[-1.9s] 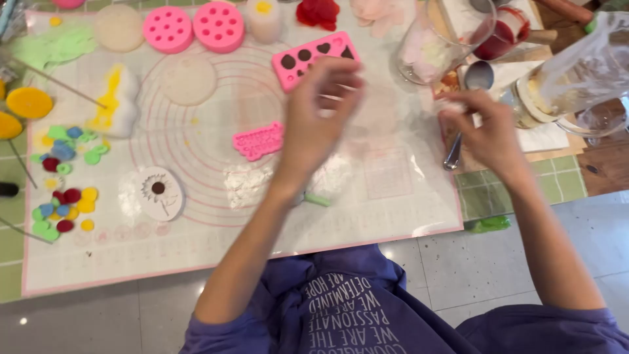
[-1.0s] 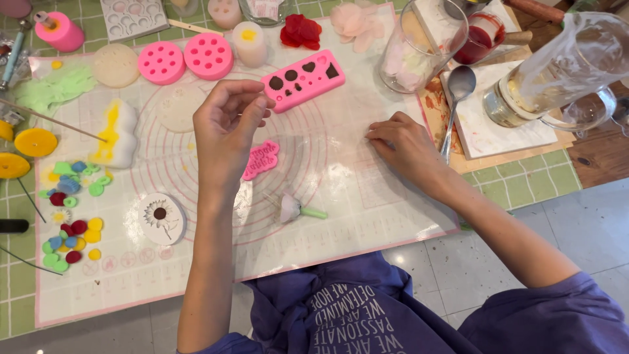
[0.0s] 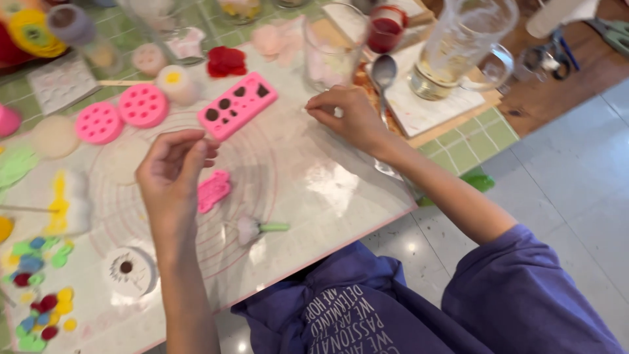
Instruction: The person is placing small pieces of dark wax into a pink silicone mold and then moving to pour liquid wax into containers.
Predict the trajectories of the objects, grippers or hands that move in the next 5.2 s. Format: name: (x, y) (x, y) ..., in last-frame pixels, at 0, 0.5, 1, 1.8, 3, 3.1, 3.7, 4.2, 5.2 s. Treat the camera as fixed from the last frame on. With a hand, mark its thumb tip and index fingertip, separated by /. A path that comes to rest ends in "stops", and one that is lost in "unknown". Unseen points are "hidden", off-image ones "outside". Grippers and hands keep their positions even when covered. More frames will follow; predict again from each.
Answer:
pink rectangular silicone mold: (238, 106) (238, 106) (238, 106) (238, 106) (238, 106) (238, 106) (238, 106) (238, 106) (224, 89)
crumpled white tissue: (337, 112) (561, 152) (440, 201) hidden hidden hidden hidden hidden hidden
dark wedge-shaped wax piece: (262, 90) (262, 90) (262, 90) (262, 90) (262, 90) (262, 90) (262, 90) (262, 90) (241, 78)
dark heart-shaped wax piece: (240, 91) (240, 91) (240, 91) (240, 91) (240, 91) (240, 91) (240, 91) (240, 91) (218, 77)
left hand: (207, 144)/(205, 137) (418, 152)/(420, 137) (399, 166)/(399, 157) (407, 153)/(407, 150) (462, 221)/(460, 202) (413, 200)/(412, 191) (418, 216)/(417, 206) (412, 300)/(425, 289) (213, 120)/(189, 82)
right hand: (313, 113)/(309, 106) (572, 150)/(568, 142) (445, 198)/(441, 194) (545, 166)/(544, 158) (436, 187)/(419, 180) (431, 183)/(412, 175) (433, 197)/(403, 201) (437, 238)/(423, 233) (249, 73)/(248, 64)

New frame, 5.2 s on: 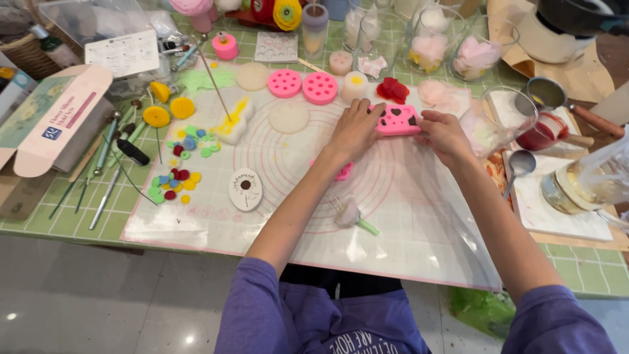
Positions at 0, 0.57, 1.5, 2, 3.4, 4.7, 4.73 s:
pink rectangular silicone mold: (395, 121) (378, 116) (359, 121) (359, 122) (356, 132) (374, 129) (375, 129)
dark wedge-shaped wax piece: (412, 120) (398, 123) (377, 128) (375, 129) (282, 81) (205, 157) (205, 157)
dark heart-shaped wax piece: (396, 111) (384, 108) (365, 114) (364, 114) (362, 123) (379, 124) (379, 124)
dark oval wax piece: hidden (366, 106) (350, 113) hidden (345, 122) hidden hidden
left hand: (378, 137)/(383, 105) (354, 132)/(365, 98) (375, 134)/(374, 116) (377, 136)/(372, 119) (294, 89)/(279, 57) (368, 129)/(371, 116) (369, 128)/(373, 116)
right hand: (418, 120)/(417, 114) (403, 123)/(399, 115) (386, 138)/(383, 125) (383, 138)/(385, 119) (379, 136)/(378, 127) (384, 145)/(378, 131) (385, 142)/(377, 131)

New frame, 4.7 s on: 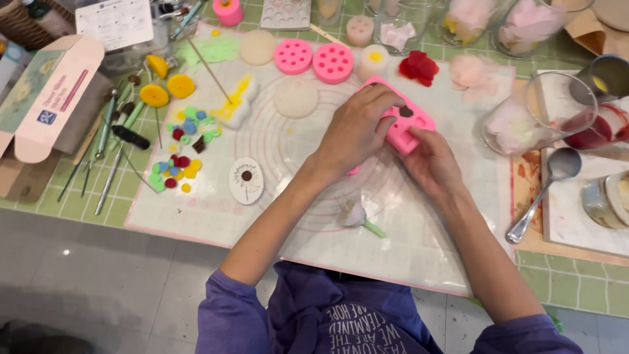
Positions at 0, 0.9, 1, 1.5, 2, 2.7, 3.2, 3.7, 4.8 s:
pink rectangular silicone mold: (401, 117) (405, 125) (402, 125) (405, 123) (411, 123) (403, 131) (401, 112) (384, 135) (396, 128)
dark heart-shaped wax piece: (406, 112) (402, 110) (399, 109) (403, 108) (408, 107) (420, 127) (412, 104) (406, 113) (421, 106)
dark oval wax piece: hidden hidden hidden hidden hidden (394, 124) (388, 114) (383, 127) (381, 117)
dark round ridged wax piece: hidden hidden hidden hidden hidden (372, 122) (367, 123) (366, 141) hidden
left hand: (393, 120)/(399, 104) (400, 120)/(400, 103) (399, 120)/(397, 106) (399, 114)/(397, 106) (404, 110)/(406, 100) (403, 119)/(403, 116) (398, 108)/(401, 101) (391, 111)/(394, 106) (415, 117)/(414, 110)
right hand: (413, 131)/(405, 115) (417, 124)/(404, 112) (415, 126)/(402, 113) (419, 123)/(406, 113) (423, 122)/(411, 116) (435, 129)/(428, 122) (431, 120)/(451, 93) (402, 130)/(412, 99) (423, 117)/(420, 107)

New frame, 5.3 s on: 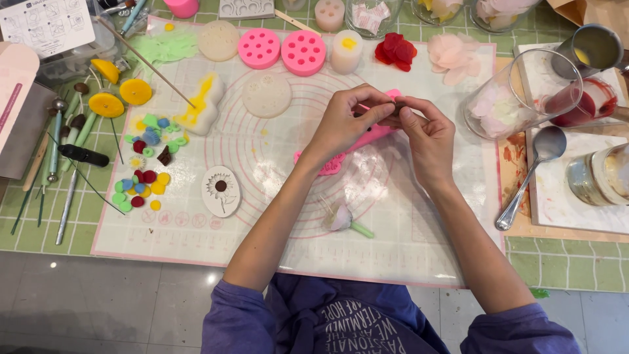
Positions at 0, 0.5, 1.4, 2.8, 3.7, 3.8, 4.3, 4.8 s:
pink rectangular silicone mold: (374, 130) (374, 130) (374, 130) (364, 124) (379, 142) (374, 145) (386, 129) (384, 137)
dark heart-shaped wax piece: (398, 108) (397, 103) (395, 106) (160, 108) stops
dark oval wax piece: (360, 116) (360, 116) (360, 116) (354, 117) (369, 133) (365, 133) (381, 108) (379, 109)
left hand: (389, 108)/(393, 106) (388, 111)/(395, 95) (392, 115)/(397, 94) (320, 125)/(310, 109) (362, 140)/(387, 101) (350, 143)/(381, 105) (377, 123)/(384, 98) (382, 121)/(378, 102)
right hand: (404, 110)/(396, 99) (420, 106)/(393, 102) (410, 111)/(400, 99) (419, 101)/(412, 95) (399, 118)/(397, 92) (386, 133)/(380, 106) (393, 123)/(382, 115) (392, 125)/(381, 113)

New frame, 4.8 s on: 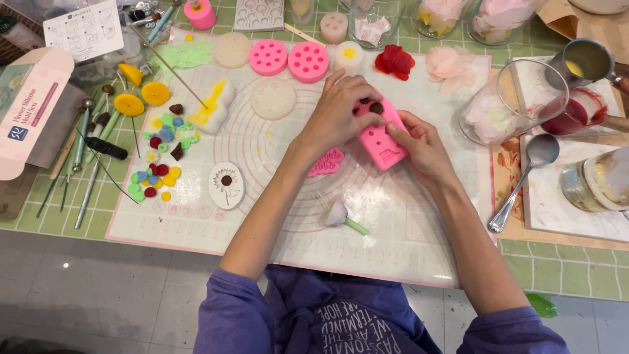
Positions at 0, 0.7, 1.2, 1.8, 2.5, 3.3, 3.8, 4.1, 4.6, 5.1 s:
pink rectangular silicone mold: (380, 133) (382, 126) (384, 119) (386, 128) (388, 132) (390, 134) (388, 136) (388, 133) (387, 128) (386, 128)
dark oval wax piece: (376, 108) (381, 105) (328, 68) hidden hidden hidden hidden hidden (306, 116) (285, 137)
dark round ridged wax piece: hidden hidden (383, 88) (384, 97) (382, 100) (385, 102) (380, 101) (377, 94) (332, 93) (312, 124)
left hand: (381, 121)/(377, 103) (381, 112)/(378, 101) (314, 64)/(327, 60) (379, 112)/(377, 88) (381, 107)/(379, 92) (380, 103)/(381, 94) (383, 106)/(379, 96) (381, 98)/(380, 90) (321, 91)/(334, 80) (318, 135)/(309, 119)

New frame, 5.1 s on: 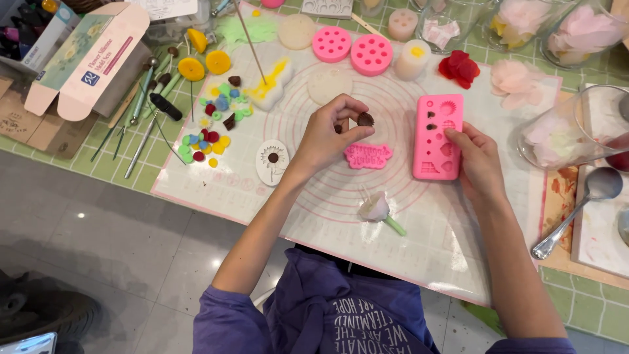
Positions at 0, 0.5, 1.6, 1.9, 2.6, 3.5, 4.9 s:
dark oval wax piece: (338, 128) hidden (306, 127) (306, 127) (306, 126) (301, 125) hidden
dark round ridged wax piece: (365, 120) (326, 129) stops
left hand: (369, 131)/(363, 115) (330, 136)/(327, 121) (326, 144)/(322, 122) (325, 140)/(324, 121) (326, 141)/(323, 116) (322, 139)/(316, 117) (324, 138)/(324, 121)

